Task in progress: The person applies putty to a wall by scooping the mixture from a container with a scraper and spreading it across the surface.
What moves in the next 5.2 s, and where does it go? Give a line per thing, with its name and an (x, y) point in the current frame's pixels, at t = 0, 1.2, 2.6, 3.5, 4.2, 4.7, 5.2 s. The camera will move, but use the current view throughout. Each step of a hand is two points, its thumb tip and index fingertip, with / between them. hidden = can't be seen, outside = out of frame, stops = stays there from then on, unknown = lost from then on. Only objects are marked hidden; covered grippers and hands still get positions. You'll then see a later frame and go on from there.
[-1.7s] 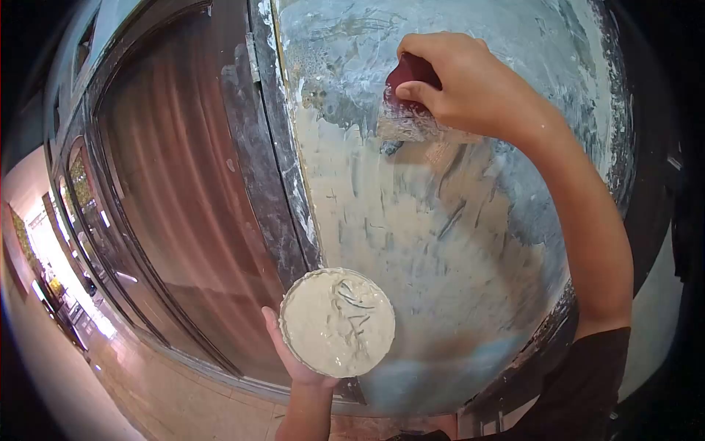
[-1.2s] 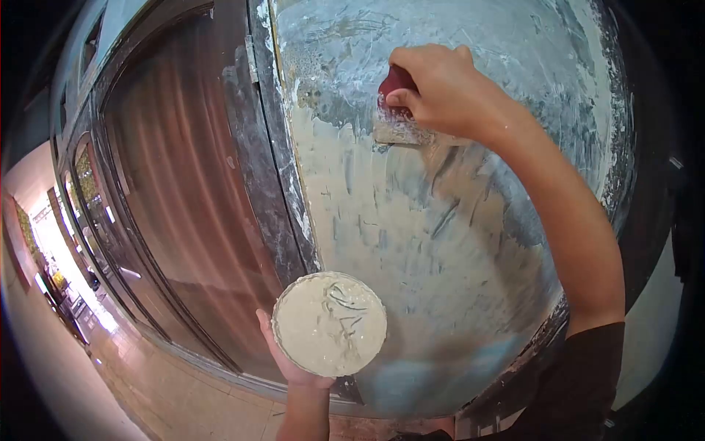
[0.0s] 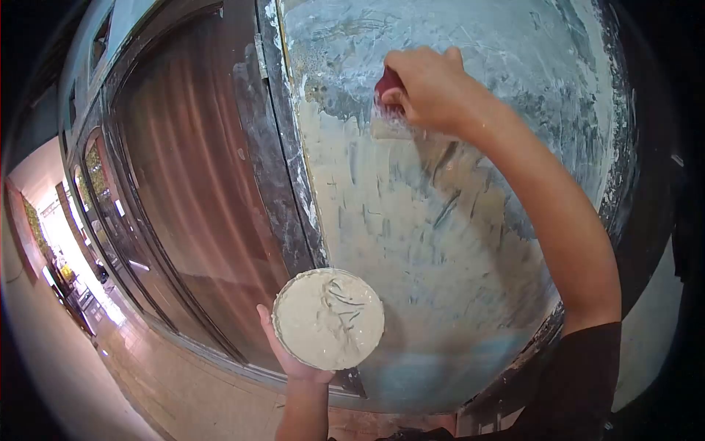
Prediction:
round container of putty: hidden (311, 325) (347, 325) (338, 313) (351, 316) (360, 325) (354, 327)
red-handled putty scraper: (393, 107) (425, 78) (412, 266) (390, 271) (381, 268) (369, 282) (357, 279)
right hand: (390, 99)/(397, 81) (413, 49)/(430, 39) (425, 325)/(428, 317) (395, 320)/(396, 317) (408, 280)/(405, 267) (397, 296)/(389, 288) (384, 290)/(379, 283)

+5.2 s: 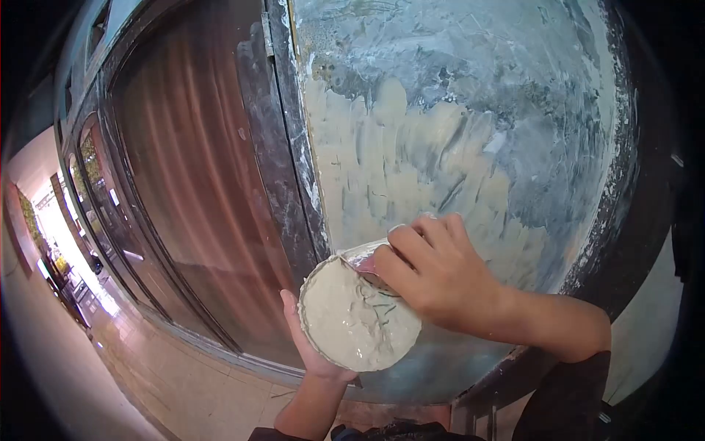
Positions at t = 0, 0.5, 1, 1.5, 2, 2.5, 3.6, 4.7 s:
round container of putty: (359, 312) (365, 312) (351, 306) (333, 303) (324, 294) (320, 279) (275, 304) (270, 306)
red-handled putty scraper: (366, 259) (353, 259) (377, 68) (367, 65) (367, 45) (357, 53) (372, 59) (366, 52)
left hand: (282, 294)/(340, 261) (291, 292)/(349, 263) (276, 290)/(331, 260) (263, 298)/(310, 265) (258, 291)/(302, 259) (256, 273)/(302, 242) (216, 303)/(254, 271) (212, 305)/(248, 271)
right hand: (394, 271)/(389, 263) (380, 274)/(376, 266) (384, 43)/(392, 28) (345, 57)/(362, 36) (345, 31)/(366, 17) (345, 44)/(362, 26) (352, 45)/(372, 27) (348, 39)/(370, 21)

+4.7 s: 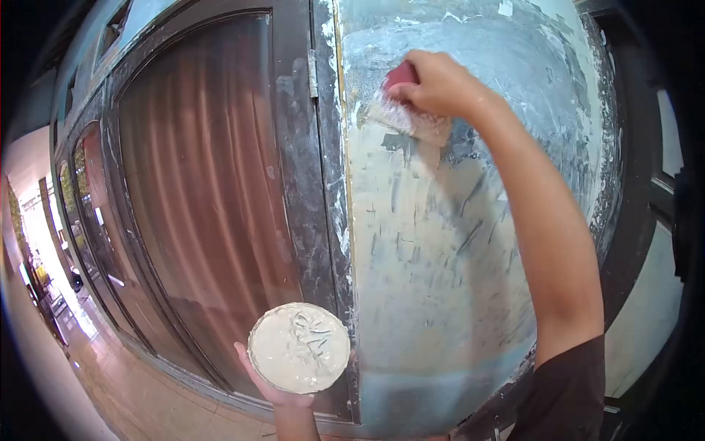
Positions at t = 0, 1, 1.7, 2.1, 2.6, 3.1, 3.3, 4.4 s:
round container of putty: (298, 348) (282, 349) (281, 352) (284, 352) (298, 340) (312, 339) (312, 341) (324, 345)
red-handled putty scraper: (407, 107) (424, 108) (427, 111) (420, 111) (334, 244) (359, 274) (358, 276) (447, 112)
left hand: (234, 348)/(275, 313) (221, 347)/(262, 312) (220, 349)/(262, 314) (222, 350)/(265, 313) (231, 334)/(286, 299) (242, 331)/(286, 299) (242, 332)/(284, 301) (251, 335)/(308, 302)
right hand: (394, 93)/(411, 77) (413, 88)/(433, 77) (415, 106)/(432, 90) (409, 106)/(425, 89) (380, 237)/(366, 249) (389, 323)/(377, 317) (385, 326)/(376, 321) (449, 89)/(455, 72)

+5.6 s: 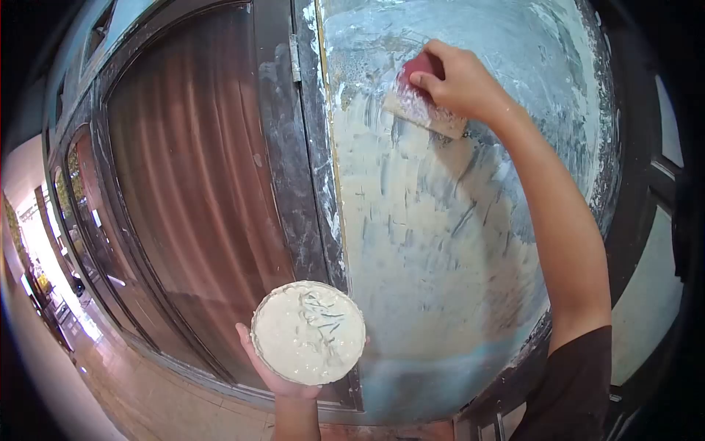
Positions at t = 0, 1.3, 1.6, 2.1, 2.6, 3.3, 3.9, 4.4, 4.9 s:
round container of putty: (308, 333) (310, 329) (323, 320) (348, 319) (357, 331) (360, 326) (355, 313) (351, 303) (348, 296)
red-handled putty scraper: (422, 97) (399, 124) (381, 243) (404, 250) (402, 259) (423, 240) (429, 107) (436, 92) (423, 114)
left hand: (238, 327)/(281, 292) (237, 326)/(282, 289) (251, 308)/(312, 274) (273, 301)/(330, 272) (283, 310)/(347, 283) (289, 310)/(348, 282) unknown
right hand: (415, 79)/(423, 62) (416, 114)/(414, 97) (412, 277)/(401, 279) (424, 310)/(418, 300) (419, 315)/(413, 304) (450, 253)/(441, 238) (435, 97)/(432, 80) (432, 80)/(434, 65) (426, 100)/(426, 77)

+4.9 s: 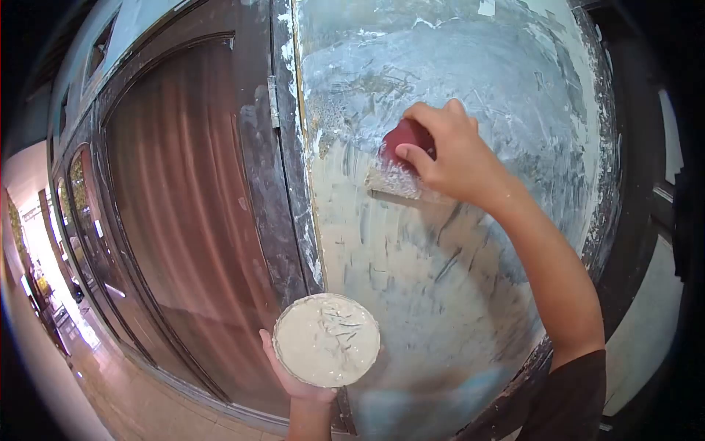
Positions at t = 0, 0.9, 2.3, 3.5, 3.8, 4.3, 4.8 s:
round container of putty: (326, 340) (323, 340) (316, 343) (290, 295) (272, 299) (267, 299) (263, 298)
red-handled putty scraper: (403, 163) (402, 140) (384, 286) (352, 114) (357, 112) (349, 122) (348, 115)
left hand: (261, 334)/(312, 302) (257, 333)/(310, 299) (240, 336)/(286, 299) (216, 292)/(262, 252) (202, 296)/(247, 255) unknown
right hand: (406, 147)/(407, 122) (405, 134)/(411, 115) (399, 342)/(397, 334) (359, 100)/(356, 75) (361, 93)/(360, 70) (353, 106)/(351, 81) (349, 101)/(348, 78)

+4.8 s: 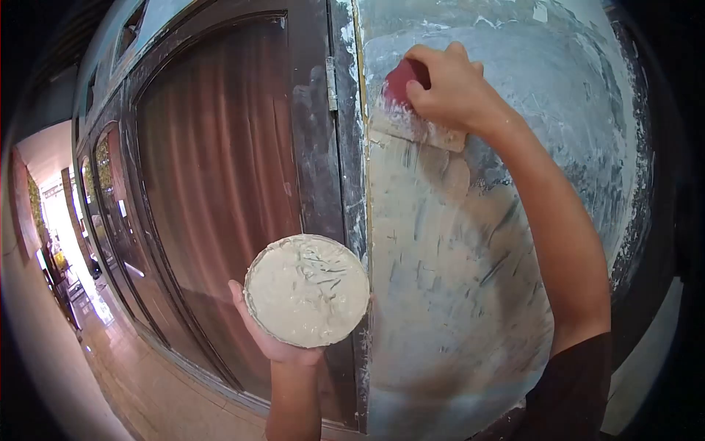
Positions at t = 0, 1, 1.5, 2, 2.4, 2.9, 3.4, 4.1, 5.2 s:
round container of putty: (306, 291) (301, 298) (306, 303) (309, 307) (309, 310) (308, 316) (338, 336) (417, 357) (478, 390)
red-handled putty scraper: (410, 105) (420, 95) (415, 105) (416, 118) (417, 118) (421, 91) (442, 255) (522, 312) (553, 351)
left hand: (234, 285)/(281, 245) (226, 293)/(279, 252) (229, 298)/(279, 257) (230, 302)/(281, 260) (232, 303)/(284, 264) (229, 309)/(284, 269) (261, 316)/(335, 282) (333, 349)/(396, 311) (410, 395)/(465, 349)
right hand: (414, 90)/(410, 67) (427, 74)/(424, 52) (422, 87)/(421, 64) (426, 102)/(422, 79) (425, 105)/(423, 80) (428, 71)/(427, 53) (426, 235)/(436, 232) (532, 371)/(521, 358) (572, 347)/(566, 345)

